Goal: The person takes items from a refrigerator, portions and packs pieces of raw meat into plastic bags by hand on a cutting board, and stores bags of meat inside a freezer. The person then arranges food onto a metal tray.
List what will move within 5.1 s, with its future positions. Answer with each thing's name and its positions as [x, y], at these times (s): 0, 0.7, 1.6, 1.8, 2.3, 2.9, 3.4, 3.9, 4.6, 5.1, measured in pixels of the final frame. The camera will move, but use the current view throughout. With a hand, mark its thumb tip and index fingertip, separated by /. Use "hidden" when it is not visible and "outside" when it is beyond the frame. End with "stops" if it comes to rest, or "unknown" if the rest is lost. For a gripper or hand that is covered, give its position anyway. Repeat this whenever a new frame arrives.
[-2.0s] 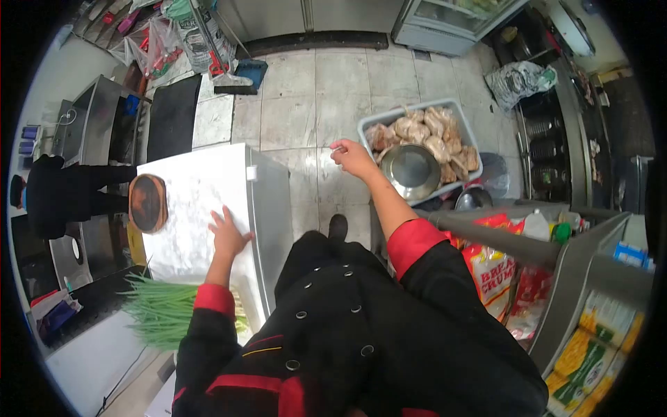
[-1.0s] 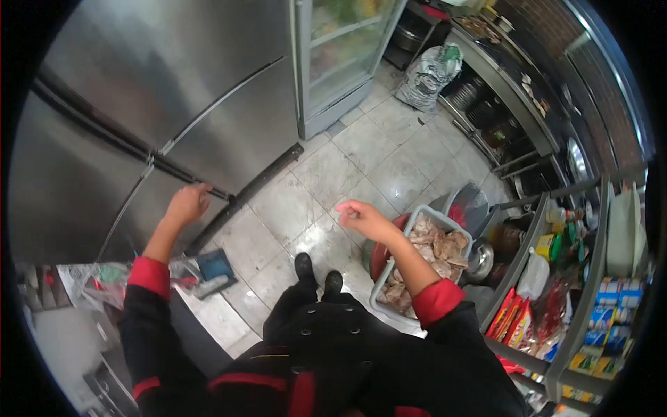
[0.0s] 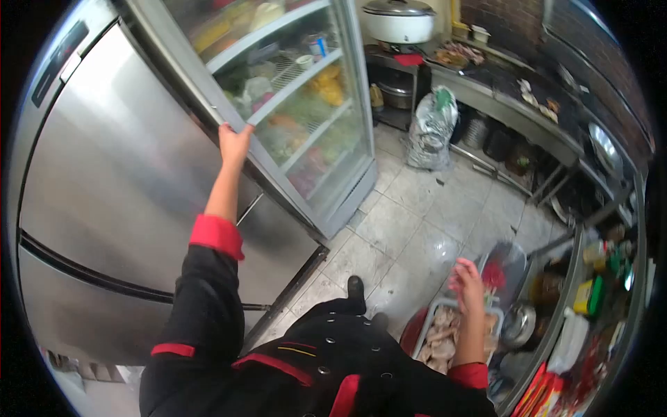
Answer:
glass refrigerator door: [287, 102] [425, 51] [406, 54] [406, 54] [406, 54] [406, 54] [406, 54] [406, 54] [337, 102] [321, 139]
small bag of green vegetables: hidden [277, 151] [277, 151] [277, 151] [276, 154] [273, 146] [338, 151] [446, 242] [361, 271] [364, 386]
left hand: [252, 122]/[230, 123] [293, 224]/[294, 219] [310, 154]/[308, 154] [280, 136]/[279, 136] [259, 144]/[252, 141] [265, 128]/[260, 127] [283, 135]/[270, 134] [308, 129]/[303, 116] [342, 217]/[346, 203] [267, 148]/[264, 136]
right hand: [460, 266]/[459, 259] [460, 171]/[456, 173] [397, 193]/[392, 194] [378, 161]/[373, 164] [398, 184]/[395, 186] [275, 135]/[274, 126] [338, 139]/[338, 144] [441, 234]/[435, 229] [357, 265]/[372, 255] [370, 388]/[380, 384]

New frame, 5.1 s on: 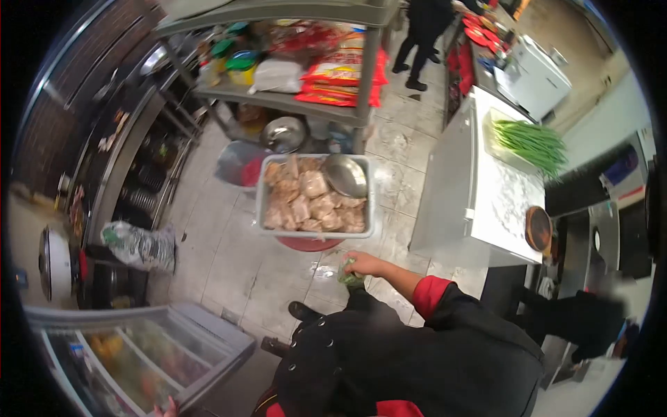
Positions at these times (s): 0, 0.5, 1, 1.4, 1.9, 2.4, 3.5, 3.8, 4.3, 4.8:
glass refrigerator door: [141, 357] [134, 333] [134, 333] [134, 333] hidden hidden hidden hidden hidden hidden
small bag of green vegetables: [352, 275] [421, 246] [424, 193] [421, 121] [451, 85] [450, 59] [363, 11] stops
left hand: [156, 403]/[149, 405] [259, 285]/[245, 271] [435, 185]/[426, 176] [418, 106]/[421, 108] [451, 79]/[453, 82] [447, 53]/[447, 56] [365, 7]/[353, 10] [365, 1]/[353, 8] [364, 12]/[356, 15] [371, 12]/[361, 7]
right hand: [346, 272]/[342, 262] [429, 229]/[423, 236] [460, 187]/[446, 182] [480, 190]/[494, 175] [483, 189]/[494, 181] [457, 52]/[457, 52] [433, 36]/[431, 38] [428, 32]/[425, 34] [402, 15]/[398, 16] [381, 13]/[377, 16]

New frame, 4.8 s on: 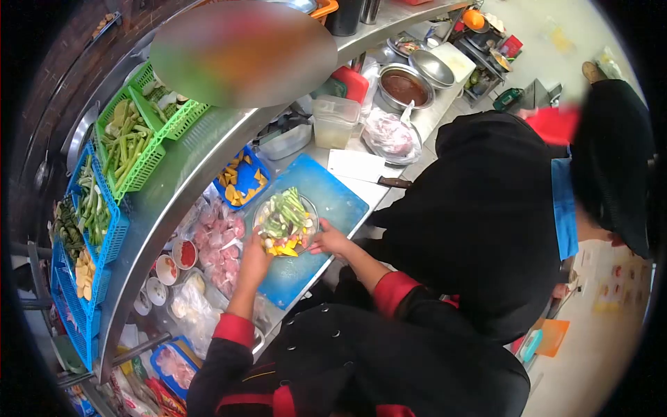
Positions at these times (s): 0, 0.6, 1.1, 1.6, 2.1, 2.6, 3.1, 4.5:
small bag of green vegetables: [286, 213] [315, 205] [360, 160] [394, 118] [424, 81] [404, 35] hidden hidden
round metal plate of chopped vegetables: [286, 224] [312, 220] [353, 174] [392, 126] [420, 89] [398, 39] hidden hidden
left hand: [273, 253]/[259, 227] [295, 252]/[285, 229] [333, 197]/[306, 172] [383, 135]/[355, 116] [347, 185]/[326, 173] [344, 220]/[312, 206] [344, 222]/[308, 209] [299, 256]/[291, 254]
right hand: [312, 236]/[313, 221] [342, 238]/[341, 219] [384, 204]/[384, 182] [415, 158]/[414, 142] [439, 114]/[437, 105] [399, 46]/[402, 43] [389, 44]/[388, 45] [385, 99]/[383, 97]

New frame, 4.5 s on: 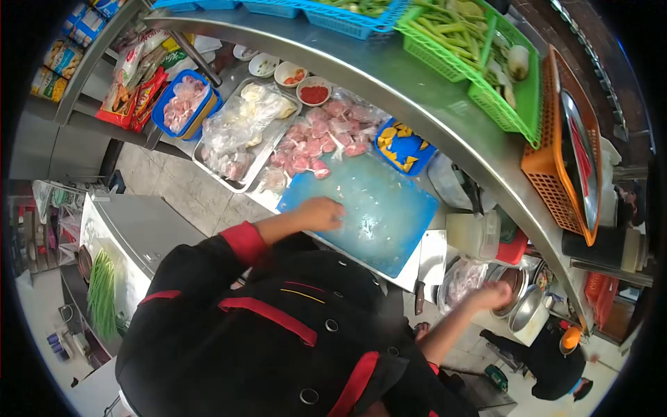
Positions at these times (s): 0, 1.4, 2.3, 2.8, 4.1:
clear plastic bag: [248, 115] [298, 168] [294, 163] [218, 144] [247, 134]
left hand: [340, 223]/[340, 213] [276, 181]/[277, 169] [243, 140]/[241, 133] [166, 105]/[168, 104] [207, 82]/[211, 83]
right hand: [501, 282]/[502, 280] [299, 207]/[313, 180] [298, 166]/[303, 166] [324, 122]/[330, 110] [323, 127]/[339, 123]

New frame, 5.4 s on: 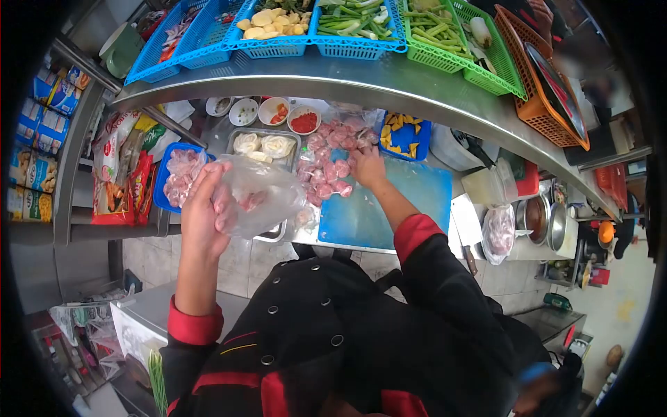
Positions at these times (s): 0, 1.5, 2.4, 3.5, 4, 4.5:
clear plastic bag: [261, 196] [287, 212] [273, 213] [238, 223] [243, 217] [270, 221]
small wrapped portion of raw meat: [361, 149] [335, 184] hidden hidden hidden hidden
small wrapped portion of raw meat: hidden hidden [328, 173] [315, 161] hidden hidden
small wrapped portion of raw meat: hidden hidden hidden [303, 200] [306, 192] [345, 165]
left hand: [215, 165]/[227, 163] [246, 182]/[251, 181] [222, 182]/[229, 182] [185, 198]/[191, 193] [177, 201]/[187, 194] [223, 185]/[232, 180]
right hand: [353, 161]/[355, 153] [334, 192]/[347, 184] [344, 185]/[339, 171] [320, 157]/[322, 151] [303, 186]/[305, 171] [364, 156]/[375, 151]

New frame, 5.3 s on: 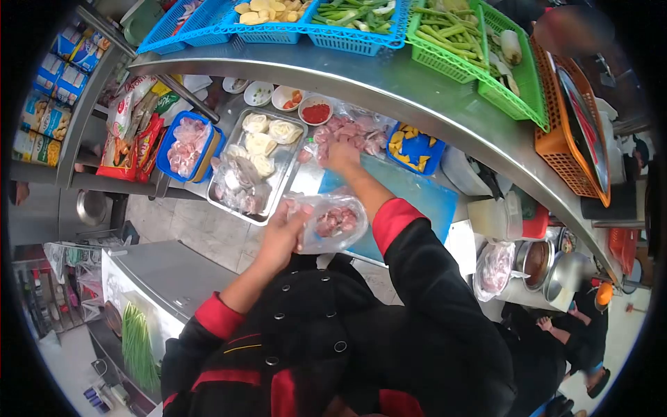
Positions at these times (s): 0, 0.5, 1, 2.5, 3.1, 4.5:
clear plastic bag: [331, 222] [313, 201] [312, 200] [313, 190] [312, 192] [349, 210]
small wrapped portion of raw meat: [331, 149] [366, 165] [386, 194] hidden hidden hidden
small wrapped portion of raw meat: hidden hidden hidden [367, 139] [342, 188] hidden
left hand: [305, 203]/[307, 209] [296, 166]/[308, 174] [295, 185]/[307, 196] [292, 181]/[303, 181] [291, 174]/[310, 175] [301, 158]/[327, 161]
right hand: [325, 150]/[332, 143] [368, 175]/[371, 148] [388, 199]/[388, 189] [364, 138]/[368, 136] [333, 185]/[356, 170] [374, 236]/[383, 176]

